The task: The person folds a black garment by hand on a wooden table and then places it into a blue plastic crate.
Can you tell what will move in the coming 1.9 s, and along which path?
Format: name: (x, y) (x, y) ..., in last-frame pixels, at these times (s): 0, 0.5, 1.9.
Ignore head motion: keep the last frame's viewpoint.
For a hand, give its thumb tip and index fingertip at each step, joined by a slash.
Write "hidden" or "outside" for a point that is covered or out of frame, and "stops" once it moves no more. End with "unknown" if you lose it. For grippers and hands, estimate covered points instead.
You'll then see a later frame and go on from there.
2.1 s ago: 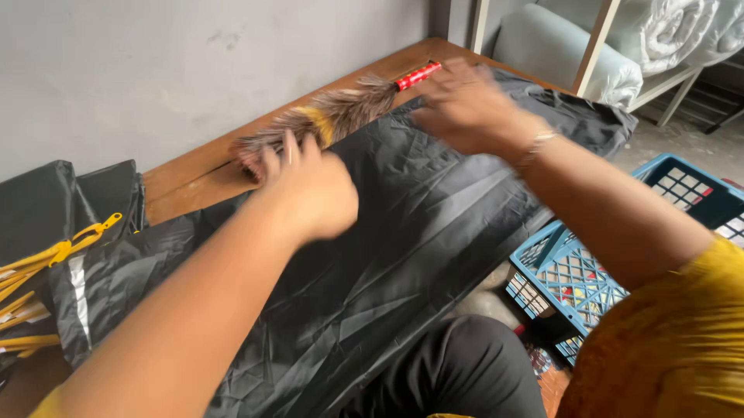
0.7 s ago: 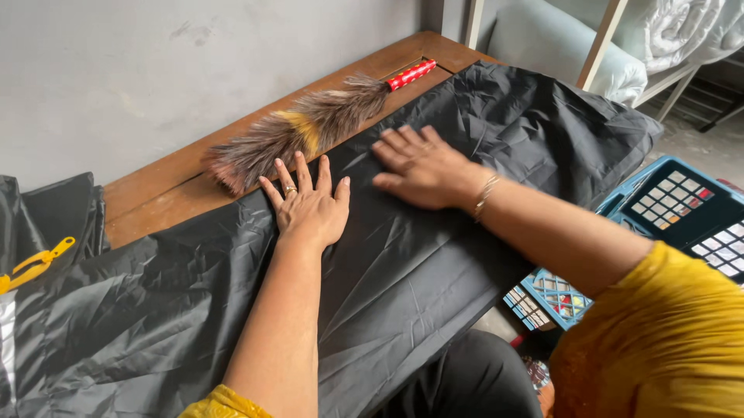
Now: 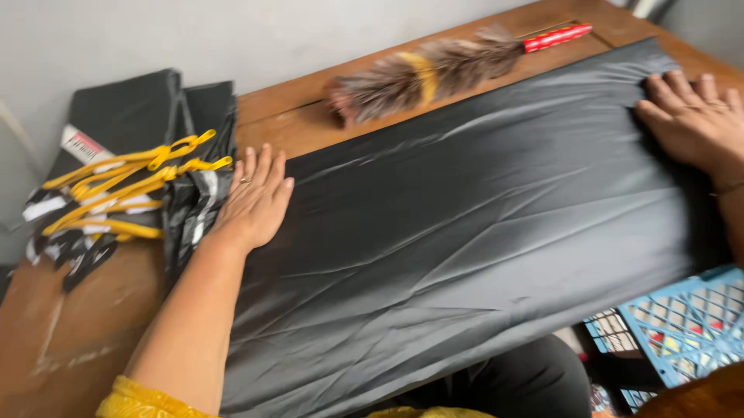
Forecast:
black garment with reflective stripes: (442, 226) (427, 243) (419, 223)
left hand: (290, 179)/(284, 152) (241, 208)/(232, 172) (350, 353)/(358, 341)
right hand: (636, 117)/(639, 97) (635, 113)/(645, 110) outside

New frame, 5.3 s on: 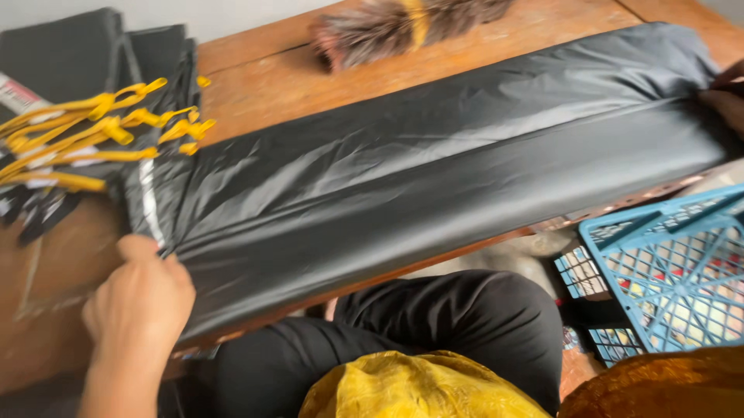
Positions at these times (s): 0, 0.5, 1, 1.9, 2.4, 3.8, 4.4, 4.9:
black garment with reflective stripes: (424, 180) (418, 174) (409, 167) (417, 161) (400, 158) (398, 169) (393, 166) (384, 165)
left hand: (167, 264)/(144, 259) (339, 200)/(296, 154) (454, 207)/(439, 168) (435, 200)/(430, 155) (420, 209)/(413, 164) (199, 233)/(212, 217) (389, 233)/(382, 214) (417, 221)/(402, 194)

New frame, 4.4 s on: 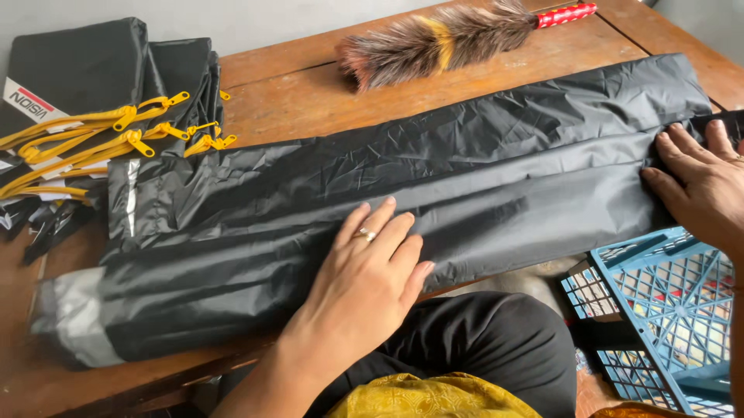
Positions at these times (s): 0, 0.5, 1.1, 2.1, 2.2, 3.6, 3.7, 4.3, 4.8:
black garment with reflective stripes: (413, 192) (409, 193) (409, 178) (400, 228) (394, 231) (445, 212) (443, 211) (436, 216) (457, 207)
left hand: (425, 266)/(416, 245) (449, 252)/(431, 223) (467, 253)/(427, 236) (411, 284)/(380, 290) (362, 281)/(334, 312) (309, 324)/(277, 244) (407, 258)/(357, 182) (432, 235)/(428, 172) (433, 236)/(433, 174)
right hand: (649, 171)/(657, 135) (470, 122)/(444, 102) (413, 119)/(416, 112) (483, 254)/(462, 251) (480, 252)/(461, 251) (494, 230)/(497, 233) (491, 229)/(490, 230) outside/(737, 137) (542, 301)/(525, 260)

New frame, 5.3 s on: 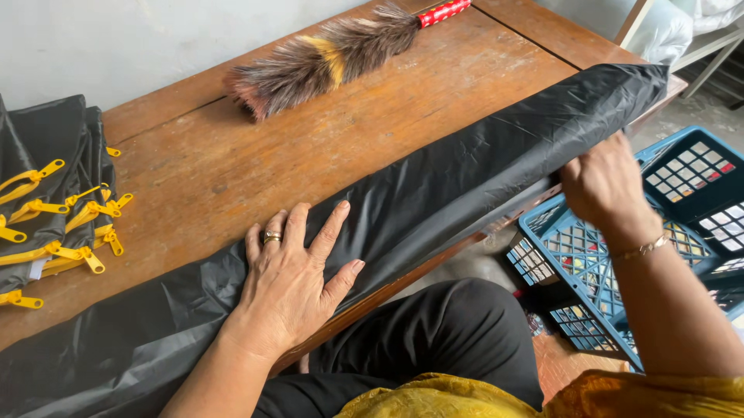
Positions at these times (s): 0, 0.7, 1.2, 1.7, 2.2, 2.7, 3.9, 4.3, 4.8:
black garment with reflective stripes: (366, 226) (368, 223) (367, 230) (335, 246) (358, 240) (351, 244) (351, 246) (356, 241) (337, 234)
left hand: (356, 264)/(343, 204) (364, 276)/(342, 206) (372, 274)/(345, 201) (371, 281)/(338, 206) (193, 328)/(140, 288) outside (365, 257)/(344, 208) (367, 256)/(345, 208) (433, 250)/(424, 214)
right hand: (566, 144)/(566, 159) (388, 226)/(407, 148) (545, 118)/(557, 83) (342, 292)/(332, 211) (386, 268)/(376, 197) (382, 271)/(372, 196) (521, 133)/(517, 98) (575, 98)/(578, 81) unknown

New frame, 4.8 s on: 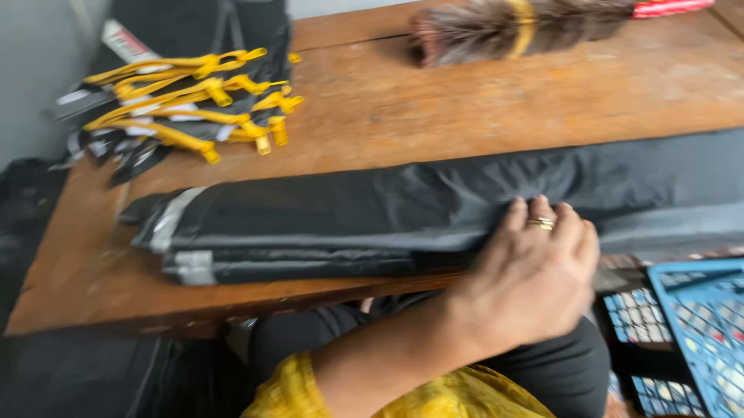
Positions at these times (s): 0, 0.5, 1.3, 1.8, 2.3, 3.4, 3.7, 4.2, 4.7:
black garment with reflective stripes: (477, 209) (476, 215) (468, 222) (474, 222) (481, 220) (375, 227) (438, 226) (364, 232) (353, 224)
left hand: (579, 262)/(584, 223) (602, 247)/(590, 218) (588, 263)/(641, 232) (630, 303)/(647, 225) (668, 301)/(633, 207) (572, 228)/(553, 193) (462, 179)/(452, 152) (462, 209)/(461, 171) (474, 225)/(464, 163)

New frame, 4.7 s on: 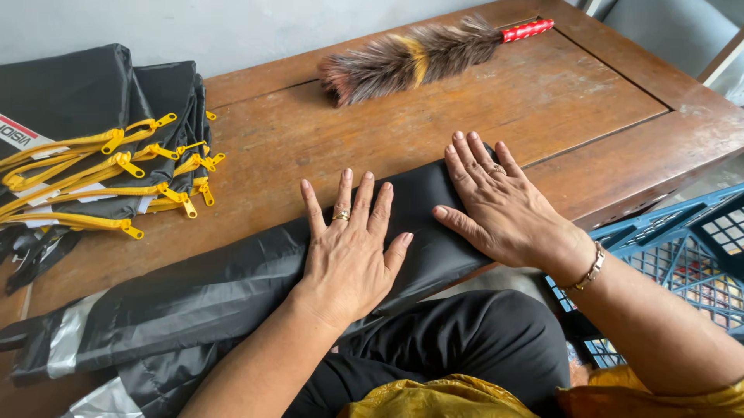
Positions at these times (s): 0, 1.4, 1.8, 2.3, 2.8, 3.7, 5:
black garment with reflective stripes: (296, 261) (379, 257) (382, 261) (400, 277) (408, 290) (407, 281) (435, 201)
left hand: (409, 236)/(388, 182) (361, 238)/(377, 207) (375, 229)/(362, 210) (387, 244)/(382, 204) (413, 288)/(407, 208) (432, 306)/(426, 234) (406, 303)/(386, 238)
right hand: (439, 214)/(445, 148) (447, 157)/(441, 125) (421, 239)/(390, 230) (492, 396)/(416, 389) (508, 401)/(497, 385) outside/(457, 402) (483, 212)/(460, 173)

